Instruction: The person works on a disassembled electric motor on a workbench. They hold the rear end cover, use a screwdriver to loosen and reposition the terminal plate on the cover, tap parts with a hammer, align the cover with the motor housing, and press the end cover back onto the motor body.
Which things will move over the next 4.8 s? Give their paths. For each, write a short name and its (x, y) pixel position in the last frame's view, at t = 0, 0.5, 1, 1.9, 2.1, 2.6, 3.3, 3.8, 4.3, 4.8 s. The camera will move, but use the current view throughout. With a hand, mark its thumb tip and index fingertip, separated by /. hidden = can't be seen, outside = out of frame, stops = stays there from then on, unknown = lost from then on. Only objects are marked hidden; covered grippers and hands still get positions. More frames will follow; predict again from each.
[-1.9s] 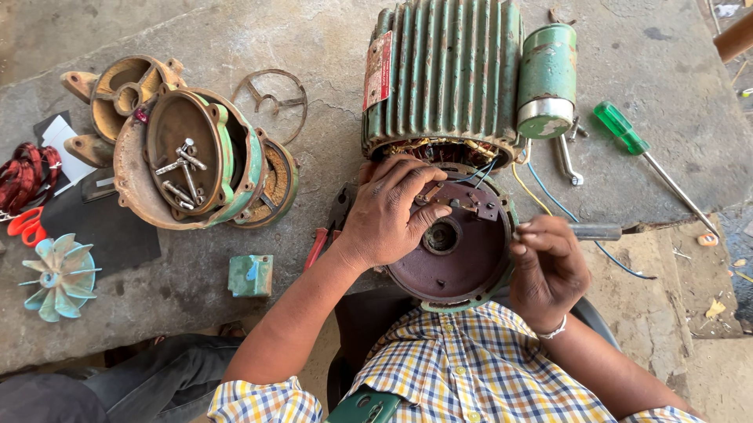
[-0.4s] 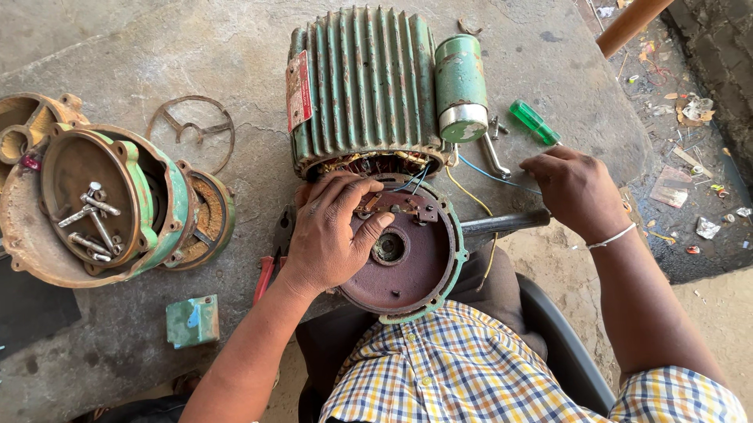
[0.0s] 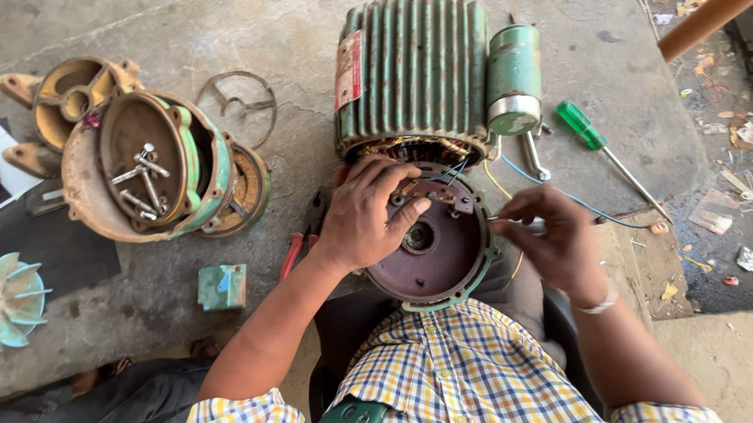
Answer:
round motor end cover with maroon inside: (425, 237) (420, 239) (418, 239) (417, 238) (418, 237) (417, 239) (421, 242) (422, 236) (421, 220) (422, 222)
brown terminal plate: (439, 194) (436, 194) (434, 195) (434, 193) (434, 193) (431, 193) (435, 201) (433, 197) (432, 179) (434, 179)
left hand: (428, 203)/(413, 173) (425, 203)/(410, 174) (425, 202)/(410, 173) (422, 202)/(409, 175) (422, 202)/(409, 175) (421, 204)/(409, 172) (424, 216)/(414, 181) (423, 209)/(414, 173) (419, 195)/(415, 155) (420, 200)/(417, 159)
right hand: (501, 220)/(509, 210) (463, 220)/(463, 207) (467, 235)/(453, 209) (448, 232)/(465, 213) (449, 228)/(460, 212) (461, 228)/(467, 205) (463, 209)/(460, 199) (507, 212)/(499, 202) (499, 243)/(504, 245) (484, 249)/(484, 285)

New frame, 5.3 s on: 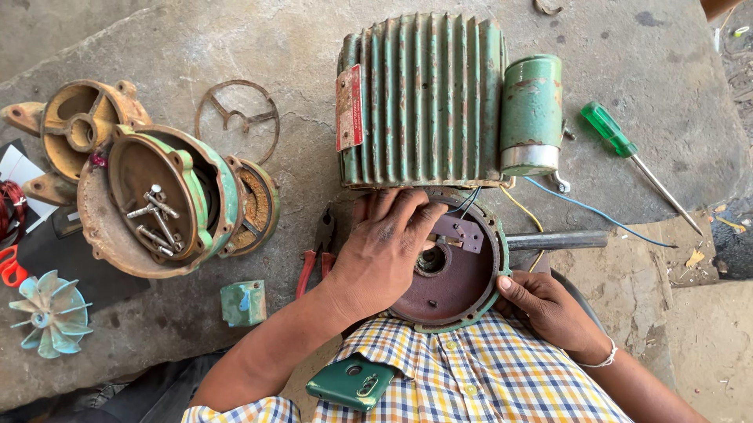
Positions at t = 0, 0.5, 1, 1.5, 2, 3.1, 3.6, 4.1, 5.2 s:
left hand: (430, 243)/(438, 208) (425, 235)/(441, 201) (414, 235)/(439, 196) (418, 239)/(442, 200) (432, 239)/(441, 214) (432, 236)/(457, 208) (429, 236)/(452, 209) (438, 239)/(458, 218) (440, 239)/(461, 216)
right hand: (503, 281)/(491, 306) (505, 278)/(496, 304) (538, 268)/(530, 265) (472, 263)/(485, 223) (469, 254)/(477, 221) (493, 242)/(499, 214) (475, 252)/(496, 227) (477, 249)/(496, 223) (499, 244)/(494, 231)

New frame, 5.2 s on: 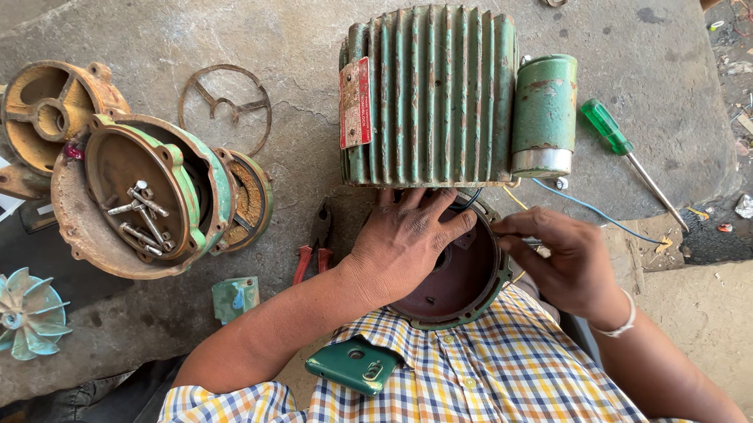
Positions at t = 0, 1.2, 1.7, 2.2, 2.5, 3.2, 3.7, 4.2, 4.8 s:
right hand: (506, 245)/(502, 232) (480, 260)/(465, 238) (475, 258)/(466, 237) (479, 259)/(470, 241) (472, 252)/(469, 234) (468, 252)/(468, 233) (478, 257)/(465, 235) stops

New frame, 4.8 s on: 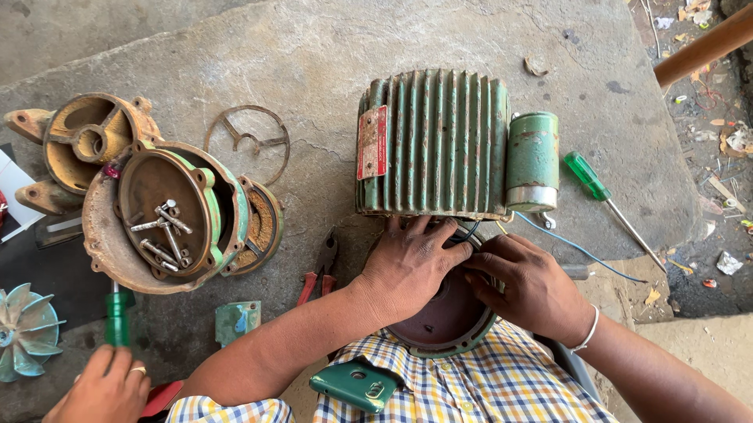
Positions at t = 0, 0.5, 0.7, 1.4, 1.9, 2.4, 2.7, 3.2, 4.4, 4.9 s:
brown terminal plate: hidden hidden hidden (460, 275) (447, 268) (450, 264) (453, 271) (446, 269) (442, 256) (441, 254)
left hand: (441, 265)/(464, 245) (449, 265)/(462, 251) (452, 265)/(465, 250) (450, 268)/(463, 255) (434, 258)/(478, 230) (417, 262)/(474, 230) (432, 274)/(472, 228) (415, 271)/(451, 233) (397, 258)/(384, 230) (395, 255)/(383, 226)
right hand: (473, 286)/(469, 267) (467, 281)/(477, 270) (471, 280)/(477, 267) (465, 326)/(446, 310) (456, 346)/(420, 333) (463, 316)/(446, 304) (439, 285)/(452, 243) (432, 275)/(444, 239) stops

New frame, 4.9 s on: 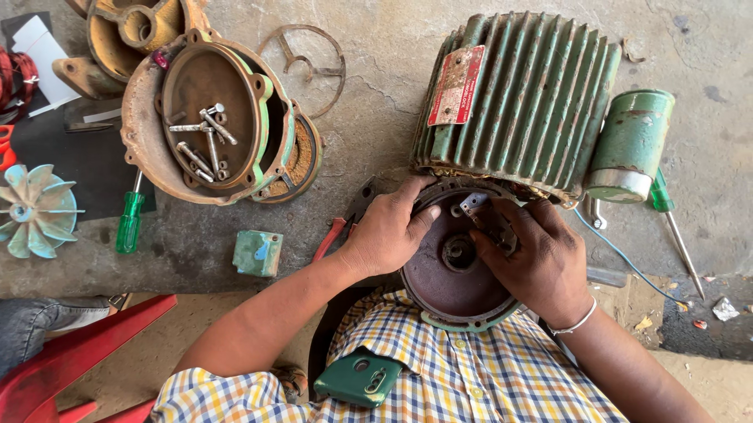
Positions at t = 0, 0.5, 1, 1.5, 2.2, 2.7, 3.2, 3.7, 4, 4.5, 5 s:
round motor end cover with maroon inside: (465, 255) (462, 257) (461, 258) (460, 257) (471, 263) (475, 267) (482, 261) (477, 255) (489, 261) (493, 263) (496, 260)
brown terminal plate: (487, 219) (484, 224) (484, 225) (484, 217) (494, 229) (493, 234) (501, 232) (500, 225) (503, 234) stops
left hand: (436, 210)/(429, 179) (433, 211)/(428, 180) (431, 213)/(426, 185) (434, 211)/(428, 182) (443, 216)/(435, 190) (447, 221)/(440, 195) (454, 218)/(445, 189) (456, 215)/(448, 188) (461, 216)/(453, 185) (469, 225)/(457, 194) (476, 223)/(460, 197)
right hand: (479, 237)/(495, 201) (486, 262)/(507, 210) (546, 246)/(537, 225) (470, 231)/(484, 189) (484, 250)/(484, 204) (488, 257)/(479, 208) (498, 254)/(488, 206) (499, 249)/(493, 197) (504, 255)/(491, 209) (507, 257)/(493, 212) (511, 255)/(494, 210)

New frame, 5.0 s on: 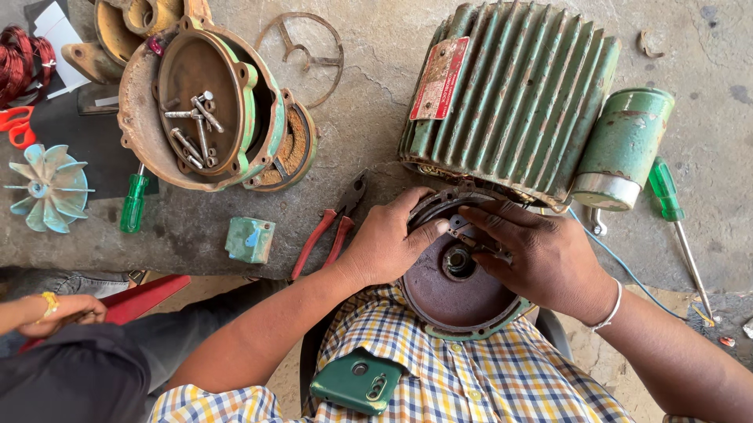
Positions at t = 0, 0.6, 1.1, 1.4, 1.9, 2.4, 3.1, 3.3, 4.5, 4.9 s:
brown terminal plate: (480, 236) (482, 237) (484, 236) (483, 236) (486, 235) (482, 231) (469, 220) (464, 220) stops
right hand: (479, 259)/(463, 212) (483, 260)/(467, 214) (484, 259)/(472, 213) (482, 262)/(470, 212) (512, 306)/(484, 294) (494, 288)/(482, 279) (474, 242)/(473, 221) (466, 241)/(473, 214) (469, 243)/(463, 217) (468, 239)/(460, 213)

